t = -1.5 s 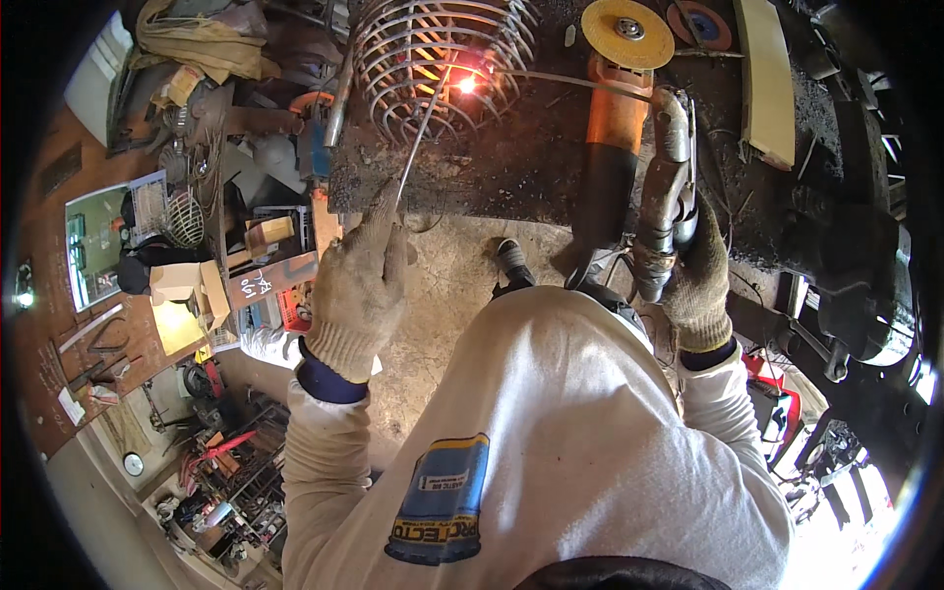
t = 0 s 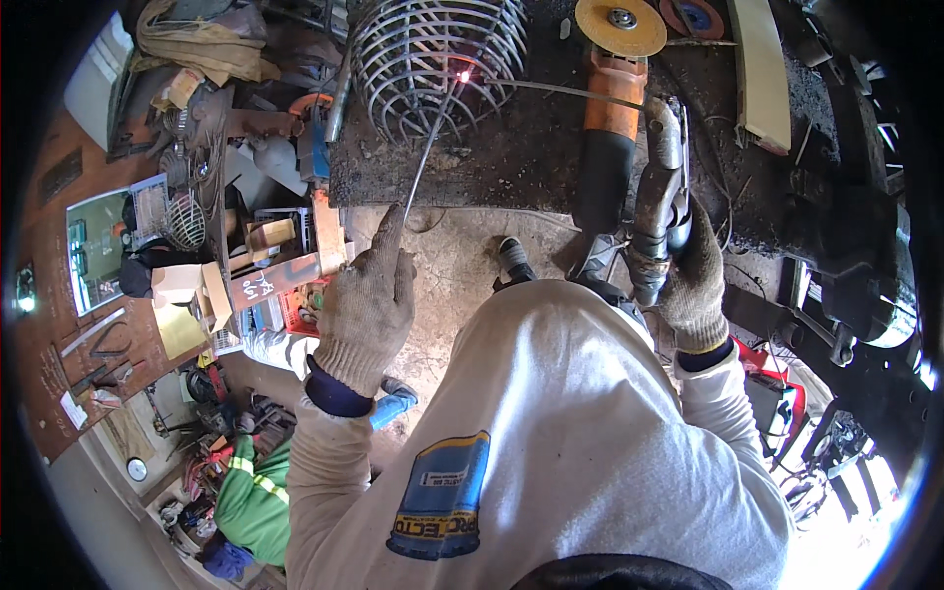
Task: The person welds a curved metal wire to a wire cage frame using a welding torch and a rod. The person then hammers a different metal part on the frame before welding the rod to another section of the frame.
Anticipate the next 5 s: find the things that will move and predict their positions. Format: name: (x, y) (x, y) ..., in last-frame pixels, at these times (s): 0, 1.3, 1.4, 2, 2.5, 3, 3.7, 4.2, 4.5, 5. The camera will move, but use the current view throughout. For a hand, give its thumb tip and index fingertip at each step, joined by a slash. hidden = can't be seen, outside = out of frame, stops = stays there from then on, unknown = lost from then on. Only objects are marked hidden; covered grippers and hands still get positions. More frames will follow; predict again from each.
welding electrode holder with electrode: (659, 195) (662, 195) (662, 196) (651, 199) (645, 197) (640, 195) (629, 187) stops
thin metal rod: (426, 153) (414, 171) (411, 169) (424, 152) (425, 155) (429, 147) stops
left hand: (390, 269)/(387, 218) (376, 282)/(374, 236) (373, 273)/(371, 226) (392, 255)/(389, 204) (392, 262)/(383, 205) (397, 245)/(387, 198) (399, 240)/(390, 194) stops

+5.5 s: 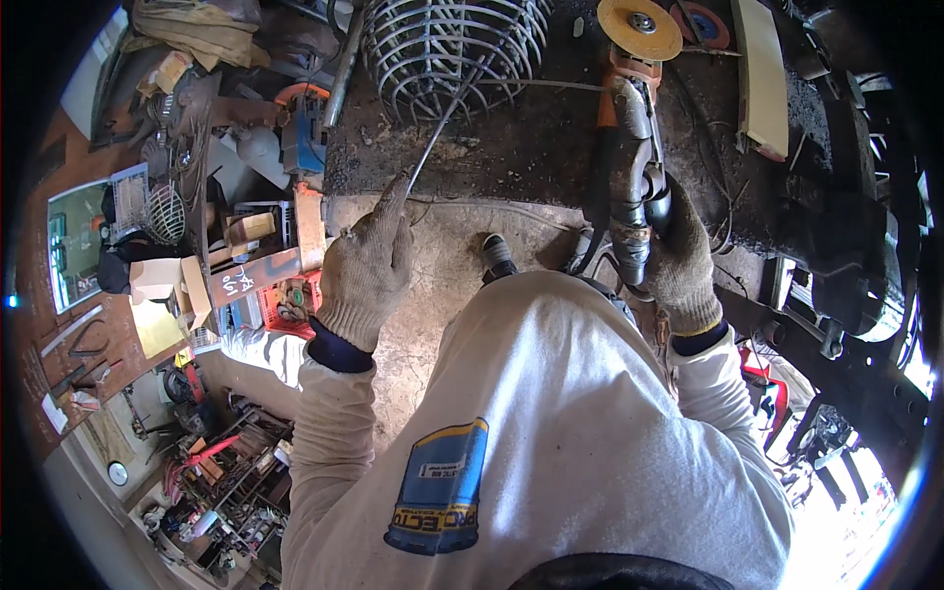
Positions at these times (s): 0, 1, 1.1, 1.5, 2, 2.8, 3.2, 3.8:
thin metal rod: (435, 136) (434, 144) (434, 145) (434, 149) (437, 143) (424, 157) (428, 153) (433, 147)
left hand: (398, 228)/(396, 186) (399, 236)/(399, 229) (372, 234)/(382, 205) (404, 234)/(406, 187) (403, 229)/(400, 187) (383, 230)/(383, 210) (397, 232)/(396, 192) (387, 235)/(402, 205)
right hand: (631, 219)/(641, 176) (628, 239)/(630, 186) (644, 241)/(655, 197) (637, 227)/(645, 182) (624, 218)/(641, 175) (620, 232)/(637, 189) (705, 235)/(672, 194) (630, 219)/(641, 174)

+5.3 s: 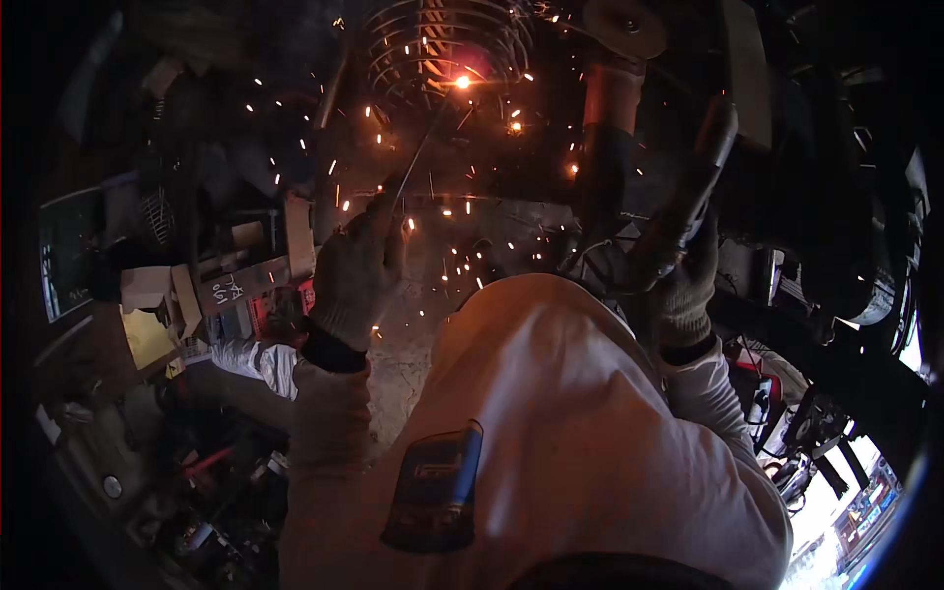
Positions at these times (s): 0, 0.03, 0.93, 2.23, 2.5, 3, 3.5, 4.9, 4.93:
welding electrode holder with electrode: (690, 192) (688, 192) (652, 228) (610, 219) (606, 214) (592, 202) (591, 200) (616, 216) (611, 216)
thin metal rod: (422, 145) (423, 144) (390, 162) (425, 147) (425, 145) (426, 144) (424, 145) hidden hidden
left hand: (397, 229)/(396, 180) (394, 228)/(395, 180) (348, 263)/(347, 213) (405, 229)/(401, 188) (401, 223)/(396, 185) (400, 223)/(397, 183) (401, 222)/(398, 181) (402, 235)/(400, 202) (402, 235)/(399, 203)
right hand: (658, 232)/(666, 192) (655, 231)/(669, 190) (620, 265)/(639, 228) (592, 259)/(625, 215) (591, 251)/(622, 208) (590, 240)/(616, 194) (593, 236)/(611, 194) (600, 253)/(631, 209) (592, 252)/(628, 205)

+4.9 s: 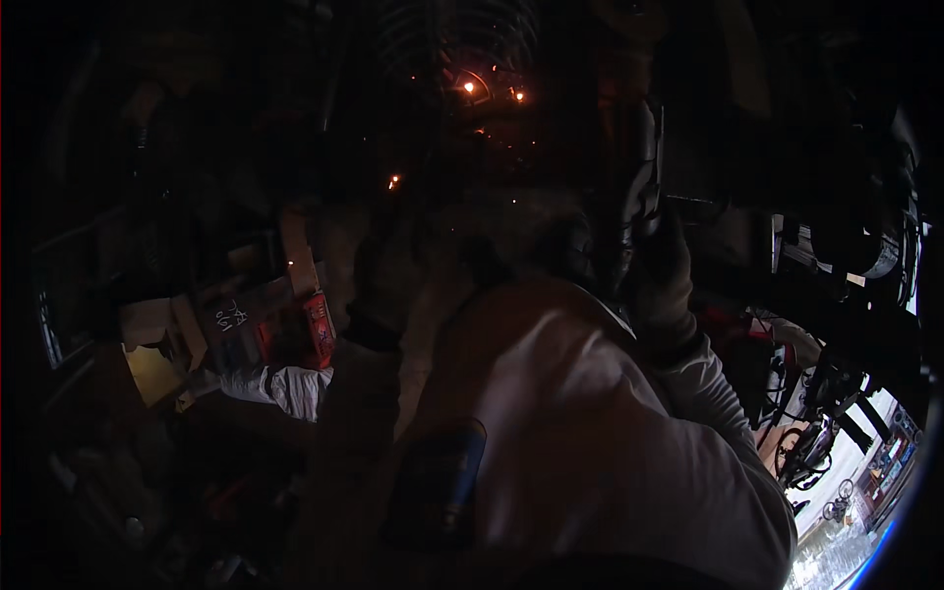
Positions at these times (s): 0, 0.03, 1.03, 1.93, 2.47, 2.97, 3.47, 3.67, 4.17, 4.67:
welding electrode holder with electrode: (637, 195) (632, 195) (597, 185) (649, 198) (631, 194) (654, 193) (671, 193) (675, 212) (687, 281) (696, 240)
thin metal rod: hidden hidden (434, 144) (436, 145) (436, 145) (423, 162) (316, 34) outside outside outside
left hand: (417, 237)/(411, 203) (416, 237)/(410, 204) (414, 227)/(410, 194) (404, 231)/(419, 205) (412, 233)/(410, 214) (379, 259)/(382, 225) (319, 119)/(326, 127) outside/(351, 13) outside outside
right hand: (626, 233)/(650, 187) (618, 232)/(647, 184) (596, 222)/(627, 175) (641, 227)/(643, 188) (611, 235)/(638, 191) (629, 231)/(656, 191) (636, 231)/(664, 197) (638, 247)/(666, 215) (646, 297)/(678, 274) (667, 260)/(688, 239)

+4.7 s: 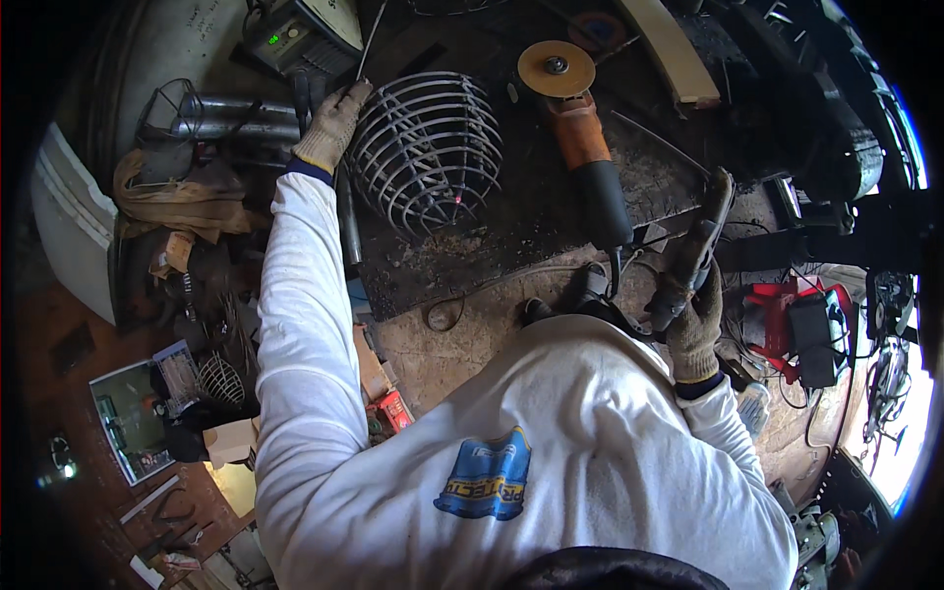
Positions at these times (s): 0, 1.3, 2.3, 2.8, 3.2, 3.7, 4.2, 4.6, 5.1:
metal wire cage frame: (425, 150) (422, 149) (410, 166) (419, 171) (401, 163) (416, 172) (410, 165) (405, 157) (377, 165)
welding electrode holder with electrode: (695, 248) (658, 336) (681, 290) (700, 293) (850, 340) (802, 251) hidden hidden hidden
thin metal rod: (370, 41) (413, 19) (374, 258) hidden hidden hidden (364, 262) (373, 252) (371, 258)
left hand: (365, 81)/(365, 88) (393, 51)/(406, 64) (315, 180)/(342, 181) (322, 185)/(349, 173) (303, 175)/(332, 169) (320, 173)/(352, 157) (310, 168)/(343, 160) (311, 178)/(335, 162) (319, 195)/(331, 175)
right hand: (673, 278)/(688, 249) (622, 349)/(656, 325) (648, 311)/(672, 282) (672, 317)/(699, 283) (816, 338)/(841, 330) (883, 221)/(895, 238) (857, 200)/(865, 228) (836, 224)/(845, 233) (554, 225)/(551, 186)

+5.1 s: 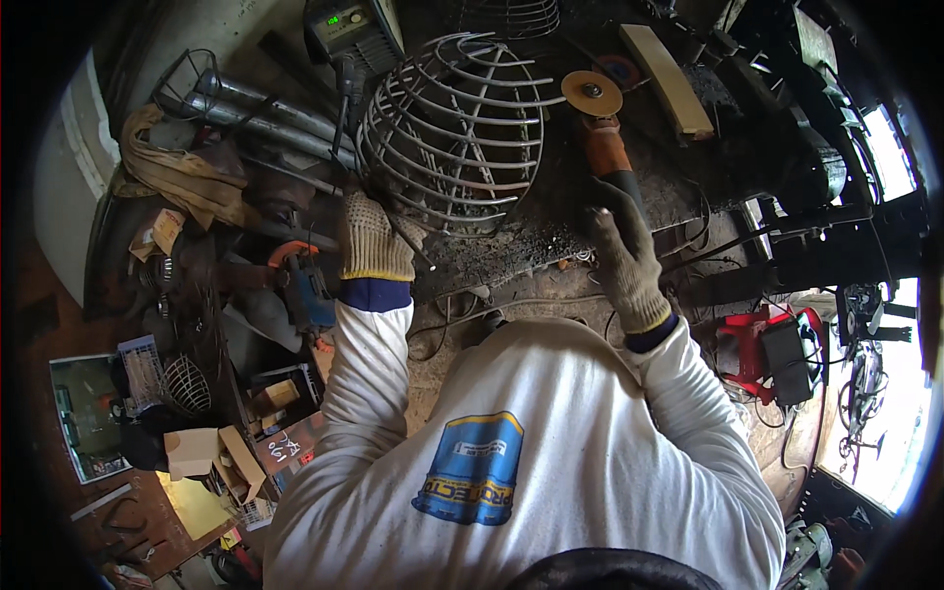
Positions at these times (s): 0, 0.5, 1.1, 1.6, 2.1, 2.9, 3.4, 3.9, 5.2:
metal wire cage frame: (451, 136) (468, 146) (472, 165) (464, 157) (466, 158) (466, 183) (465, 190) (462, 179) (472, 194)
thin metal rod: (407, 239) (424, 265) (420, 287) (417, 283) (410, 271) (407, 280) (408, 290) (402, 290) (432, 293)
left hand: (363, 168)/(385, 148) (371, 191)/(404, 162) (372, 195)/(403, 177) (356, 191)/(382, 178) (365, 174)/(388, 165) (356, 181)/(382, 179) (351, 192)/(375, 186) (350, 188)/(384, 178) (367, 208)/(394, 205)
right hand: (602, 209)/(594, 182) (565, 197)/(551, 176) (579, 186)/(553, 194) (571, 197)/(541, 200) (561, 212)/(532, 201) (576, 202)/(543, 195) (580, 200)/(544, 192) (590, 211)/(553, 207) (555, 211)/(539, 216)

